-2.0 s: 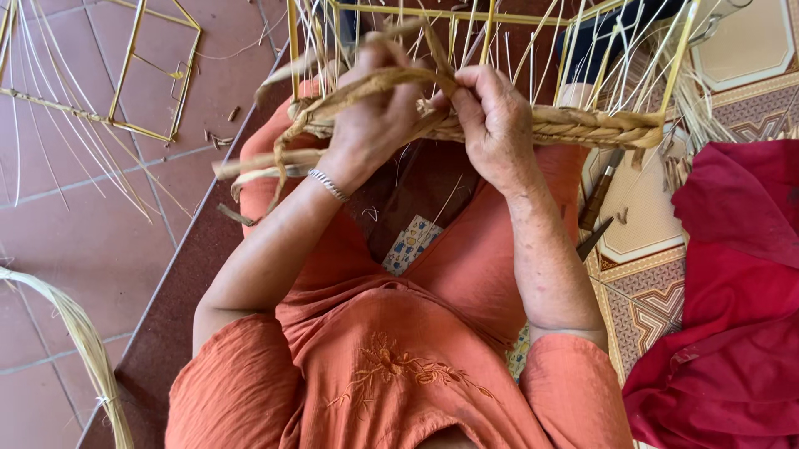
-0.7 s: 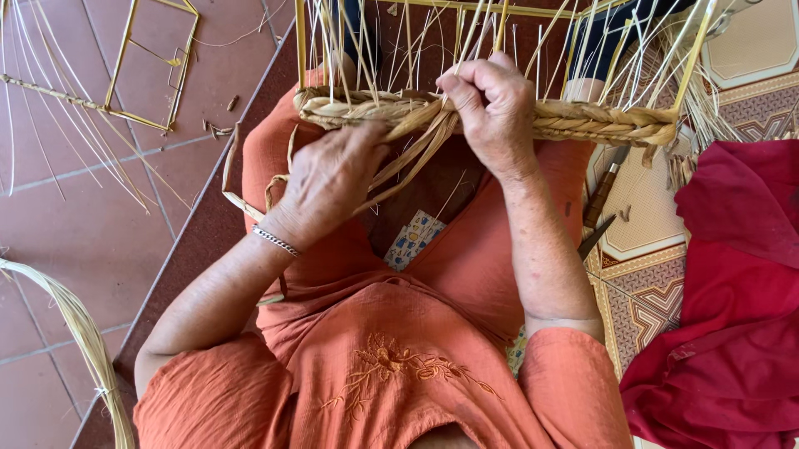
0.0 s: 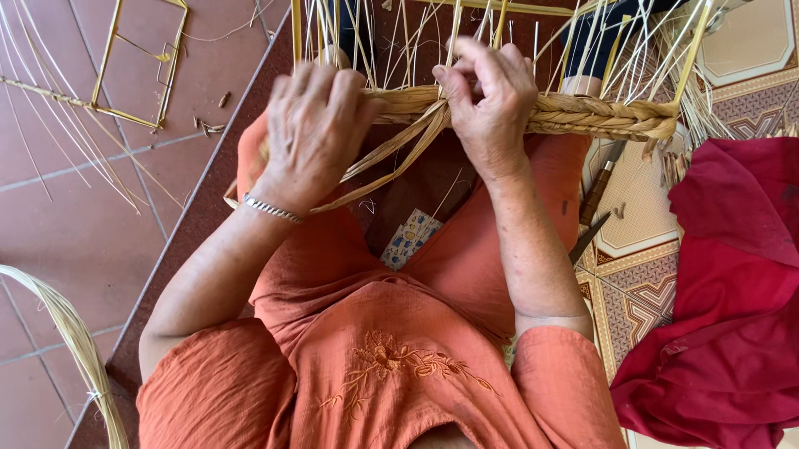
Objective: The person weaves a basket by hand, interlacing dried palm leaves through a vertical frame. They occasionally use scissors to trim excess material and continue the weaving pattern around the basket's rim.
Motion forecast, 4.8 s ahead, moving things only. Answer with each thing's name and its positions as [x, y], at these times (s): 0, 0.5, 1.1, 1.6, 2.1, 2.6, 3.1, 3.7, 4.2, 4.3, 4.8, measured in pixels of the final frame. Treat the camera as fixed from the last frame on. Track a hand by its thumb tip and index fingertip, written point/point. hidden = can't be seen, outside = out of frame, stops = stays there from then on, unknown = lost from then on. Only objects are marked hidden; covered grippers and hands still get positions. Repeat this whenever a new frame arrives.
left hand: [380, 108]/[360, 98] [366, 154]/[360, 153] [389, 112]/[388, 95] [365, 117]/[377, 118] [341, 110]/[348, 93] [357, 155]/[348, 127] [330, 103]/[335, 80] [339, 47]/[356, 53] [343, 120]/[330, 63] [337, 114]/[324, 70] [347, 160]/[328, 157]
right hand: [436, 62]/[453, 51] [438, 73]/[429, 68] [426, 88]/[434, 89] [418, 81]/[426, 78] [406, 93]/[420, 99] [404, 62]/[398, 52] [393, 88]/[400, 85] [398, 83]/[401, 83] [388, 102]/[394, 103] [382, 100]/[397, 102] [396, 73]/[410, 91]

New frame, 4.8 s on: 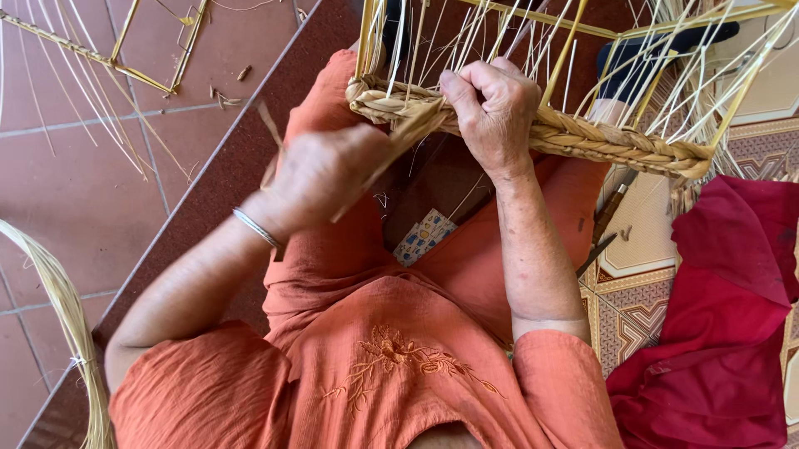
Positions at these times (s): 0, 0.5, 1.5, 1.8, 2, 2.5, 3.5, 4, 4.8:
basket frame with braided rim: [537, 97] [543, 98] [542, 97] [536, 99] [539, 101] [555, 108] [435, 89] [442, 87] [548, 75]
dried palm leaf strip: hidden hidden hidden hidden hidden hidden [536, 329] [568, 255] [473, 177]
left hand: [387, 156]/[368, 151] [375, 150]/[376, 112] [364, 81]/[386, 88] [379, 101]/[360, 61] [377, 102]/[353, 84] [367, 94]/[362, 82] [316, 87]/[304, 109] [328, 93]/[322, 84] [456, 164]/[477, 157]
right hand: [447, 75]/[456, 94] [441, 62]/[445, 52] [430, 81]/[434, 69] [413, 98]/[423, 102] [413, 85]/[427, 98] [451, 116]/[469, 89] [605, 254]/[609, 256] [548, 275]/[550, 278] [474, 245]/[475, 242]

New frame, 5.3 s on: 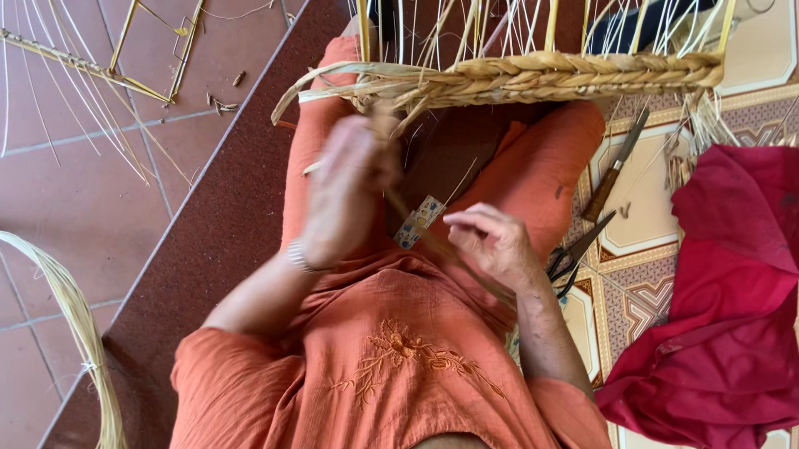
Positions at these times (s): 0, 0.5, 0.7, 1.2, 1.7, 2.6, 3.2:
basket frame with braided rim: [537, 56] [544, 34] [529, 32] [536, 39] stops
dried palm leaf strip: [412, 218] [206, 115] [205, 109] [275, 131] [261, 154] [252, 163] [252, 156]
left hand: [362, 136]/[387, 142] outside [373, 75]/[377, 49] [430, 88]/[421, 79] [375, 120]/[379, 94] [385, 137]/[369, 129] [388, 100]/[393, 80]
right hand: [449, 230]/[446, 221] [444, 64]/[448, 43] [443, 73]/[447, 68] [448, 78]/[454, 76] [435, 61]/[416, 61] [432, 57]/[422, 59] [427, 71]/[427, 69]

